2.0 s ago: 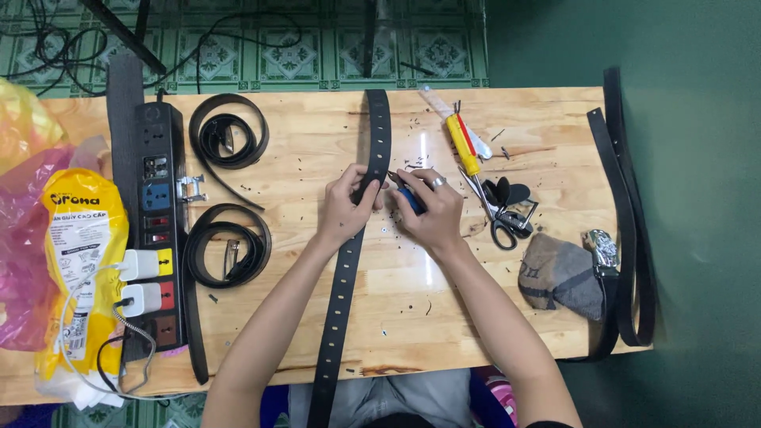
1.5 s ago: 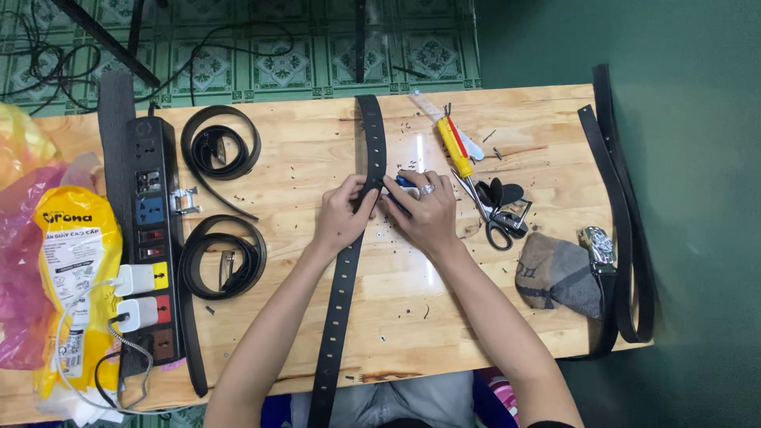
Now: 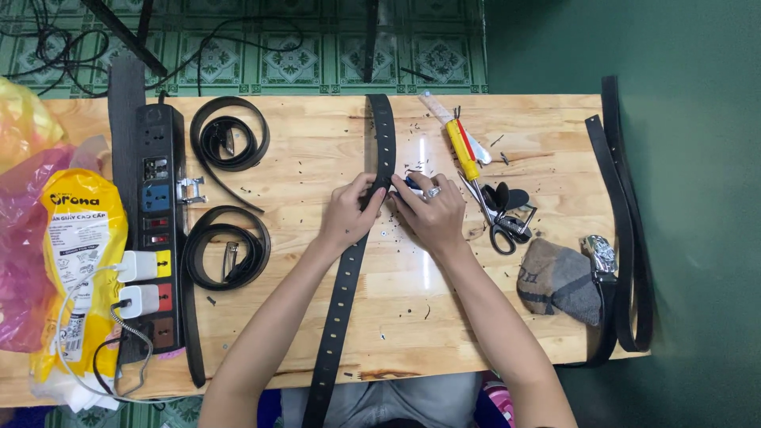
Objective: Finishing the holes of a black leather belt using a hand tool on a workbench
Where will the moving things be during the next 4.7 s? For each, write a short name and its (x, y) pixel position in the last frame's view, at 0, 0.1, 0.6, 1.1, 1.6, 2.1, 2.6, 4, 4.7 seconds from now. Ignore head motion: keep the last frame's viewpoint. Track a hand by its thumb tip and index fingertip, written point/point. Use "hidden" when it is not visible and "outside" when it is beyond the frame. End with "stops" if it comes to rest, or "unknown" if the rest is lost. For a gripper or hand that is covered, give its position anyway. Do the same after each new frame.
blue-handled cutting pliers: (411, 184) (412, 185) (408, 196) stops

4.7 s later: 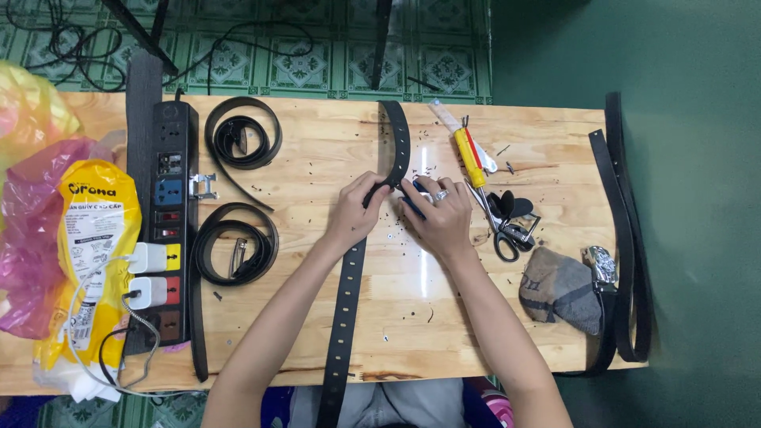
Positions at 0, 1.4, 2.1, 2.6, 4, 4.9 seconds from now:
left hand: (388, 185)/(393, 188) (387, 185)/(395, 188) (383, 187)/(396, 177) (382, 181)/(393, 180) (379, 188)/(380, 193) (372, 177)/(378, 195)

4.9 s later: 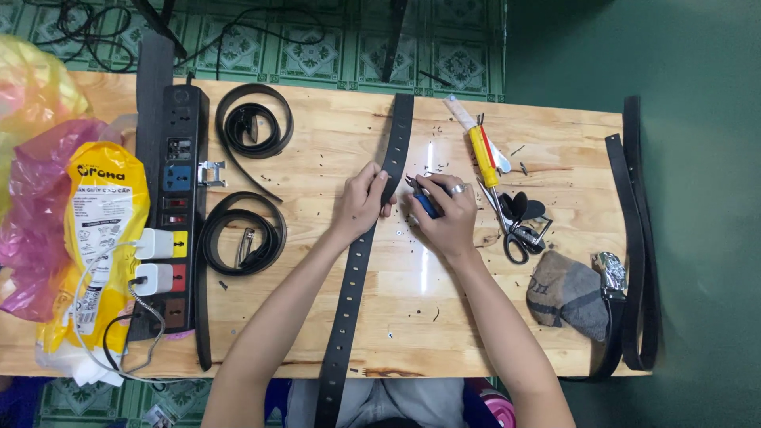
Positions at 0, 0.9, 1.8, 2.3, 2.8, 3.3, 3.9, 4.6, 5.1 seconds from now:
black leather belt with a row of holes: (360, 250) (361, 253) (370, 246) (375, 239) (374, 240) (367, 247) (366, 250) (364, 259) (365, 260)
blue-handled cutting pliers: (424, 199) (420, 202) (422, 201) (431, 193) (425, 201) (419, 220) (423, 218) (420, 220) (417, 221)
left hand: (384, 172)/(389, 190) (389, 177)/(401, 192) (393, 178)/(401, 190) (384, 172)/(396, 181) (385, 176)/(391, 187) (389, 182)/(389, 187) (390, 187)/(394, 183) (387, 194)/(388, 180) (386, 195)/(389, 182)
right hand: (410, 193)/(416, 178) (410, 198)/(410, 184) (411, 195)/(414, 183) (418, 186)/(426, 172) (414, 195)/(419, 184) (402, 215)/(408, 203) (406, 213)/(411, 201) (407, 215)/(410, 203) (404, 217)/(404, 206)

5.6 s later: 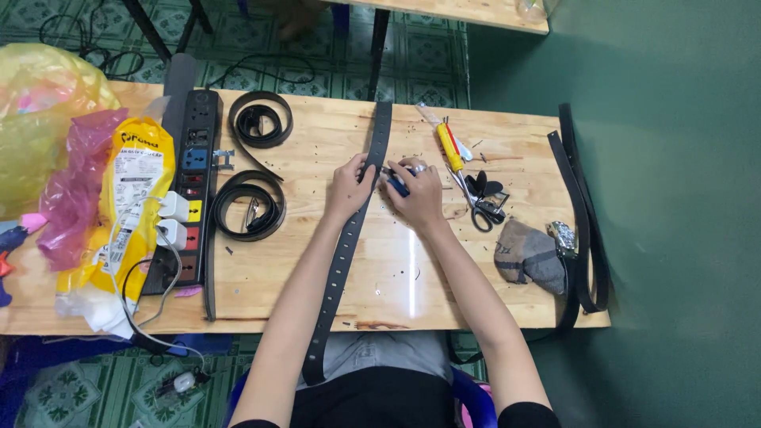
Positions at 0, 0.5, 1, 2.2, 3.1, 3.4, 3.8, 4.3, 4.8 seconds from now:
left hand: (371, 167)/(374, 159) (371, 166)/(376, 161) (366, 173)/(369, 175) (367, 181)/(367, 186) (367, 182)/(369, 188) (365, 181)/(368, 186) (374, 179)/(371, 182) (373, 181)/(373, 182) (367, 172)/(369, 174)
right hand: (386, 181)/(387, 165) (386, 180)/(388, 166) (391, 175)/(396, 162) (401, 178)/(403, 165) (400, 178)/(404, 166) (400, 178)/(404, 166) (399, 178)/(405, 159) (402, 176)/(408, 157) (395, 183)/(411, 135)

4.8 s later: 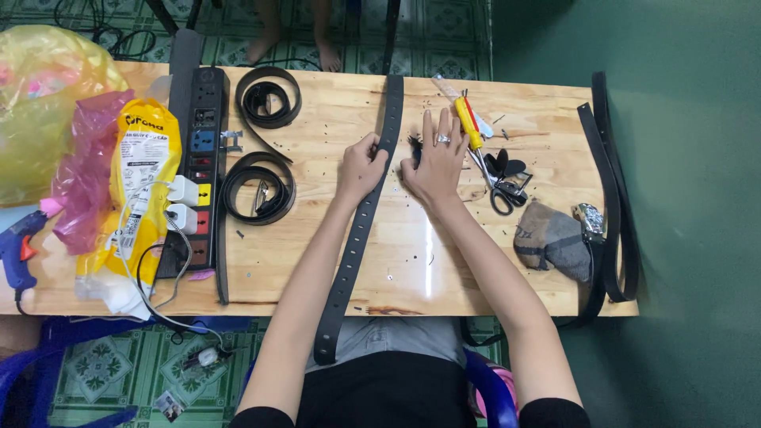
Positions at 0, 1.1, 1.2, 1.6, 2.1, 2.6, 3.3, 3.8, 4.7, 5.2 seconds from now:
black leather belt with a row of holes: (366, 207) (368, 184) (368, 184) (382, 156) (390, 93) (363, 84) (399, 205) (363, 196) (377, 186) (373, 189)
blue-handled cutting pliers: (416, 152) (423, 157) (423, 157) (423, 157) (423, 157) (423, 157) (423, 157) (422, 155) (433, 158) (436, 151)
left hand: (380, 153)/(382, 155) (378, 142)/(382, 144) (384, 152)/(387, 149) (386, 131)/(387, 141) (388, 130)/(381, 127) (347, 93)/(369, 101) (381, 56)/(372, 98) (364, 71)/(355, 70) (384, 169)/(381, 146) (382, 165)/(382, 155)
right hand: (410, 164)/(427, 112) (421, 118)/(417, 109) (422, 120)/(421, 112) (434, 119)/(419, 103) (426, 112)/(442, 119) (424, 100)/(413, 93) (368, 98)/(368, 64) (424, 145)/(426, 142) (437, 177)/(438, 149) (438, 166)/(428, 147)

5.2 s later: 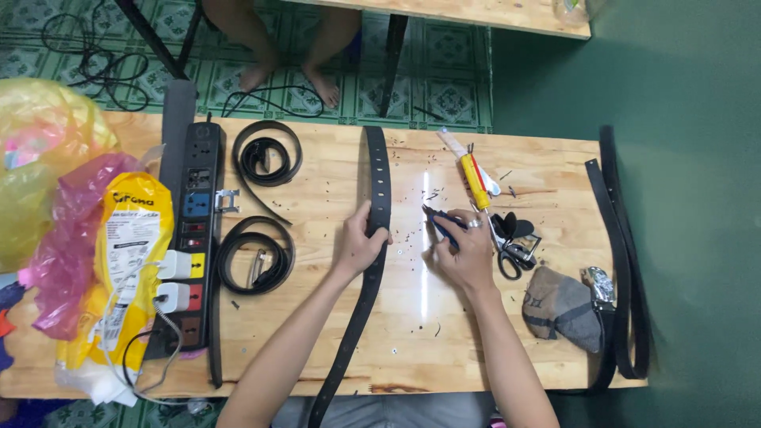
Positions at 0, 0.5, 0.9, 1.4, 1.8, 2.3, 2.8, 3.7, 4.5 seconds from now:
black leather belt with a row of holes: (376, 264) (373, 271) (374, 270) (370, 264) (368, 269) (365, 281) (366, 284) stops
blue-handled cutting pliers: (442, 225) (440, 226) (462, 207) (445, 214) (462, 214) (464, 249) (471, 255) (491, 270) (475, 244)
right hand: (443, 238)/(433, 219) (435, 240)/(432, 238) (460, 232)/(445, 225) (438, 241)/(427, 237) (435, 241)/(433, 231) (418, 251)/(437, 252) (425, 267)/(443, 257) (435, 261)/(440, 257) (440, 254)/(421, 254)

